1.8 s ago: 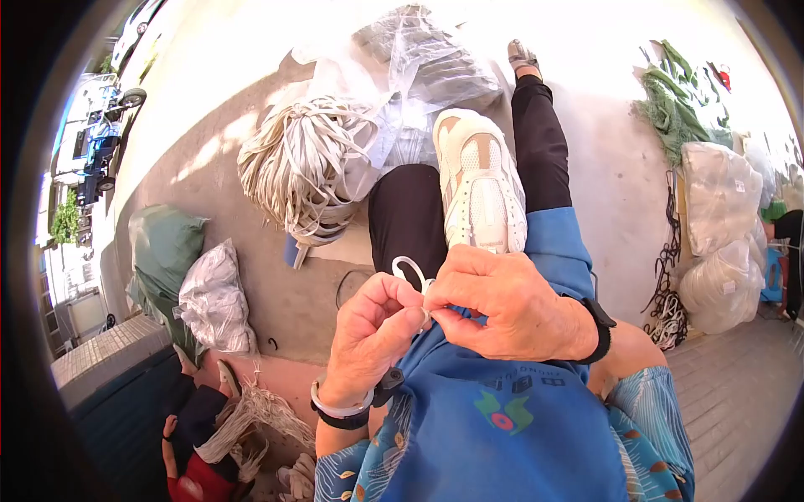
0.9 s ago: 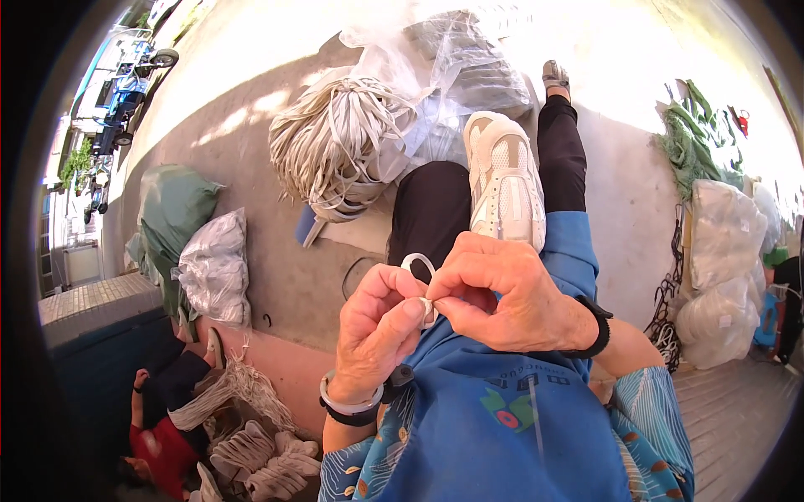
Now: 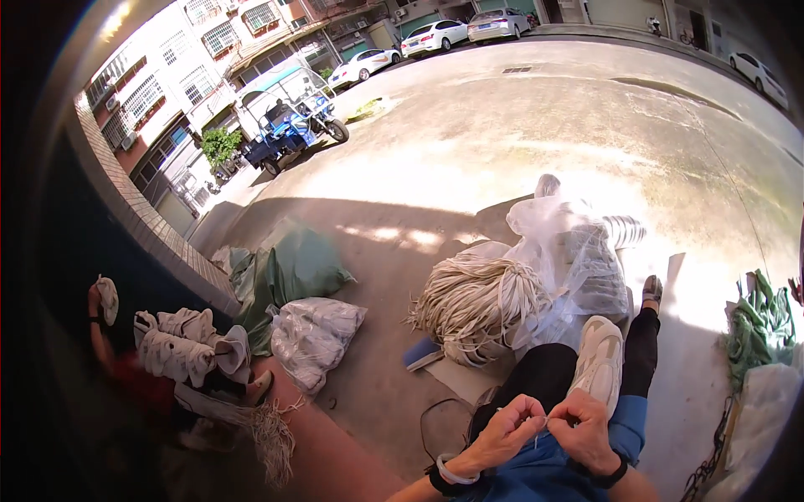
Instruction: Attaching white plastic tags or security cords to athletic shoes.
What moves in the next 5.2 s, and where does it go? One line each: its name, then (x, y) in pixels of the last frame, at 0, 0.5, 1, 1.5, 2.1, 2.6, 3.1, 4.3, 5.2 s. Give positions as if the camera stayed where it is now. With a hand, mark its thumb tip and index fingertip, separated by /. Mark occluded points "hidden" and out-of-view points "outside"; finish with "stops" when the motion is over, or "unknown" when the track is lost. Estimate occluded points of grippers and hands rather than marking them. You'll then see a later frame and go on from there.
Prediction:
white flat shoelace: (540, 427) (548, 436) (551, 432) (547, 421) (552, 432) (549, 428) (566, 430) (556, 432) (552, 432)
left hand: (542, 420)/(542, 415) (546, 438)/(547, 434) (547, 427)/(548, 427) (542, 424)/(542, 428) (555, 430)/(555, 424) (552, 427)/(552, 422) (563, 427)/(562, 427) (551, 430)/(553, 425) (552, 439)/(552, 423)
right hand: (554, 419)/(554, 419) (557, 434)/(559, 433) (563, 440)/(564, 438) (557, 436)/(559, 434) (557, 437)/(558, 437) (559, 437)/(560, 429) (578, 434)/(580, 430) (567, 439)/(568, 435) (568, 440)/(569, 437)

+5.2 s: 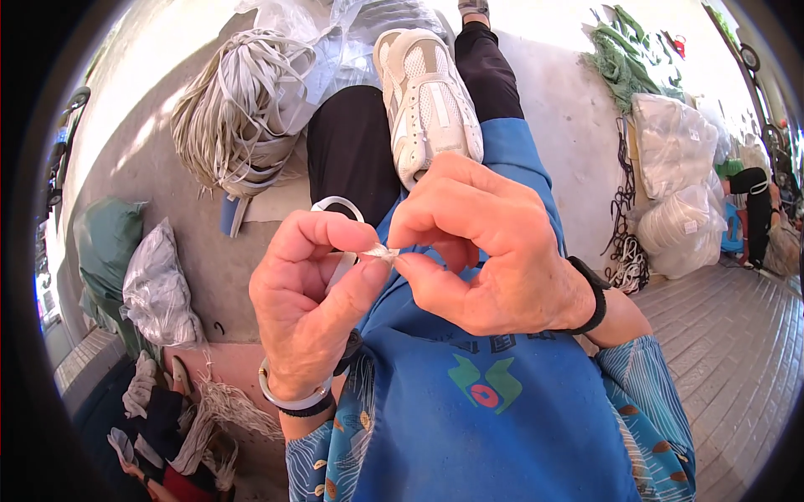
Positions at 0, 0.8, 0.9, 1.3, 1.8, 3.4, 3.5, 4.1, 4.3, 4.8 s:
left hand: (380, 266)/(359, 232) (378, 263)/(358, 235) (380, 261)/(358, 230) (366, 276)/(349, 240) (377, 280)/(362, 258) (351, 274)/(350, 260) (348, 274)/(350, 260) (370, 277)/(360, 255) stops
right hand: (418, 249)/(411, 248) (417, 251)/(401, 255) (410, 249)/(398, 250) (405, 260)/(397, 255) (410, 270)/(402, 266) (400, 268)/(403, 264) (399, 269)/(403, 265) (393, 264)/(392, 254) (397, 262)/(391, 247) (400, 258)/(389, 258)

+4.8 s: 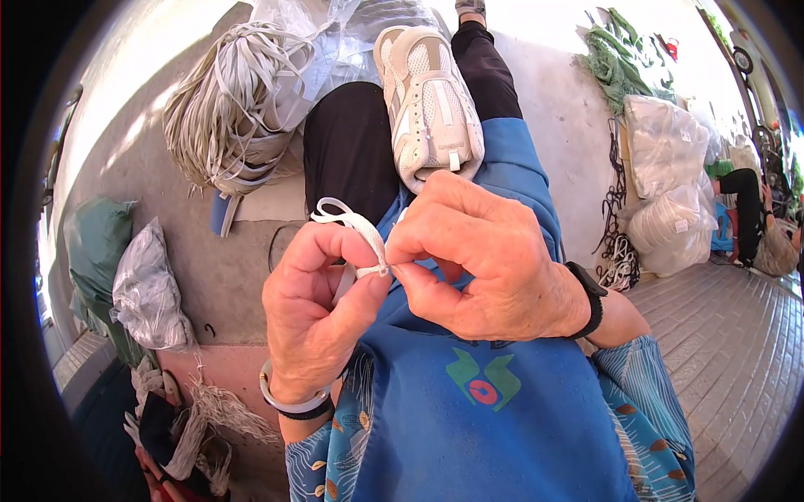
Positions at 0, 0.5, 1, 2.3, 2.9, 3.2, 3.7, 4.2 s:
white flat shoelace: (374, 243) (377, 241) (370, 235) (371, 254) (377, 254) (374, 252) (359, 265) (359, 264)
left hand: (383, 276)/(367, 251) (384, 272)/(366, 252) (380, 263)/(367, 259) (376, 267)/(359, 262) (378, 267)/(364, 263) (373, 270)/(363, 260) (373, 268)/(356, 252) (368, 271)/(350, 252)
right hand: (411, 256)/(403, 257) (415, 256)/(411, 257) (412, 251)/(399, 250) (408, 273)/(407, 254) (407, 263)/(411, 261) (406, 262)/(406, 252) (402, 260)/(400, 264) (394, 251)/(395, 251)

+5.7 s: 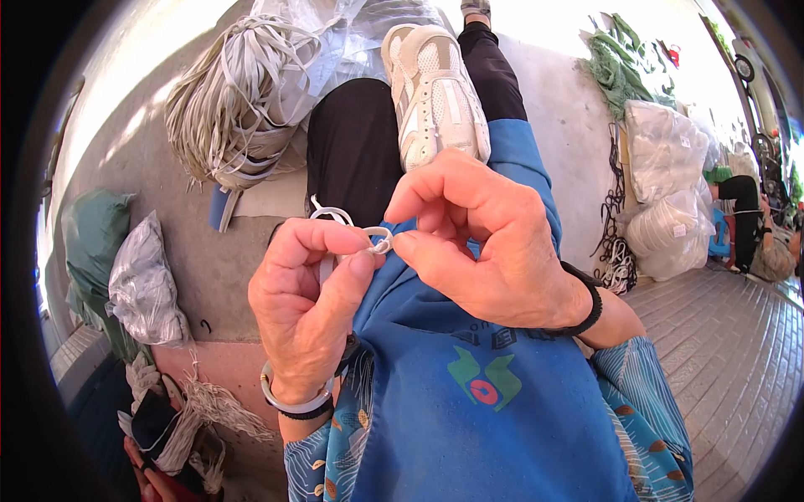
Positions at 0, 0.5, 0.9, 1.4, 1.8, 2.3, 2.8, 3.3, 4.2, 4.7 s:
white flat shoelace: (374, 240) (370, 240) (364, 229) (355, 223) (346, 236) (348, 230) (367, 264) (382, 271) (392, 276) (389, 264)
left hand: (364, 257)/(354, 237) (368, 253)/(356, 239) (369, 245)/(359, 239) (380, 253)/(368, 231) (337, 234)/(337, 222) (359, 239)/(353, 226) (351, 278)/(370, 268) (373, 276)/(393, 278) (384, 276)/(404, 315) (386, 268)/(409, 307)
right hand: (408, 237)/(403, 221) (408, 244)/(399, 239) (413, 237)/(398, 237) (397, 239)/(400, 236) (424, 223)/(420, 217) (401, 216)/(388, 199) (423, 263)/(406, 258) (427, 281)/(428, 268) (434, 281)/(422, 276) (440, 284)/(427, 285)

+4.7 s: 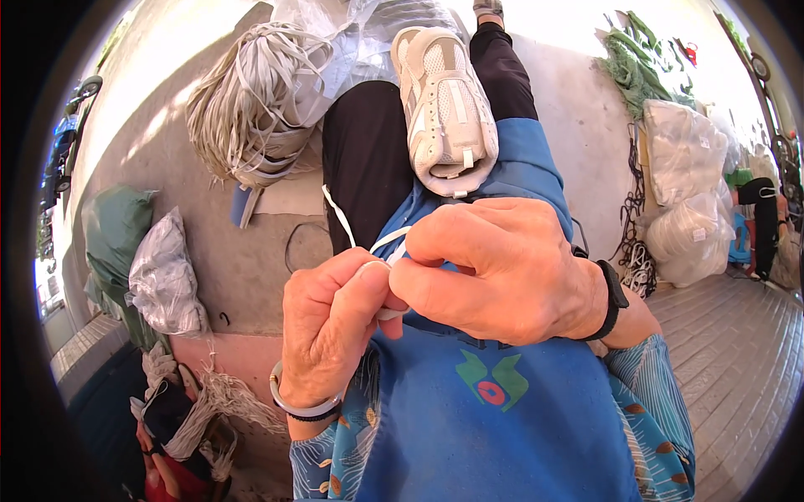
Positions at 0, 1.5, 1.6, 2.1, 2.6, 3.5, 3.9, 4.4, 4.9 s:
white flat shoelace: (381, 255) (381, 247) (381, 246) (383, 243) (382, 239) (376, 236) (367, 233) (377, 235) (385, 232)
left hand: (377, 258)/(401, 298) (364, 245)/(375, 255) (371, 247)/(381, 257) (357, 239)/(378, 246) (358, 236)/(371, 246) (384, 251)/(372, 245) (368, 255)/(362, 243) (376, 259)/(369, 250) (382, 253)/(370, 245)
right hand: (431, 277)/(413, 276) (422, 238)/(413, 236) (421, 240)/(413, 242) (422, 232)/(418, 234) (416, 231)/(414, 228) (415, 237)/(410, 240) (410, 244)/(406, 234) (408, 247)/(407, 239) (415, 250)/(412, 239)

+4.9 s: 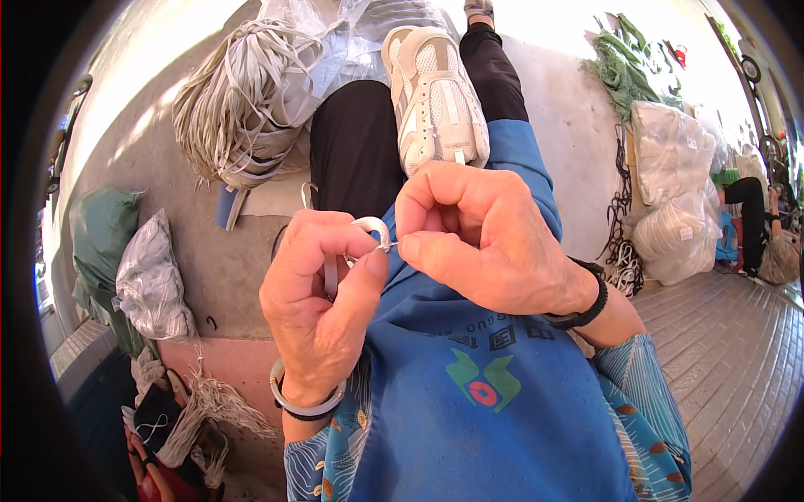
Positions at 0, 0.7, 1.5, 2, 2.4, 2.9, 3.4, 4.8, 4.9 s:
white flat shoelace: (379, 235) (375, 236) (374, 237) (375, 235) (377, 234) (380, 235) (385, 217) (371, 231) (372, 231)
left hand: (376, 256)/(364, 248) (379, 255)/(367, 257) (378, 258)/(365, 257) (376, 259)/(365, 255) (380, 257)/(366, 253) (381, 257)/(370, 254) (387, 245)/(381, 241) (377, 256)/(370, 256) (378, 256)/(371, 255)
right hand: (411, 253)/(408, 242) (410, 243)/(404, 239) (411, 244)/(405, 241) (408, 246)/(405, 239) (410, 243)/(408, 239) (415, 247)/(409, 243) (442, 256)/(435, 253) (414, 256)/(412, 251) (414, 257)/(412, 254)

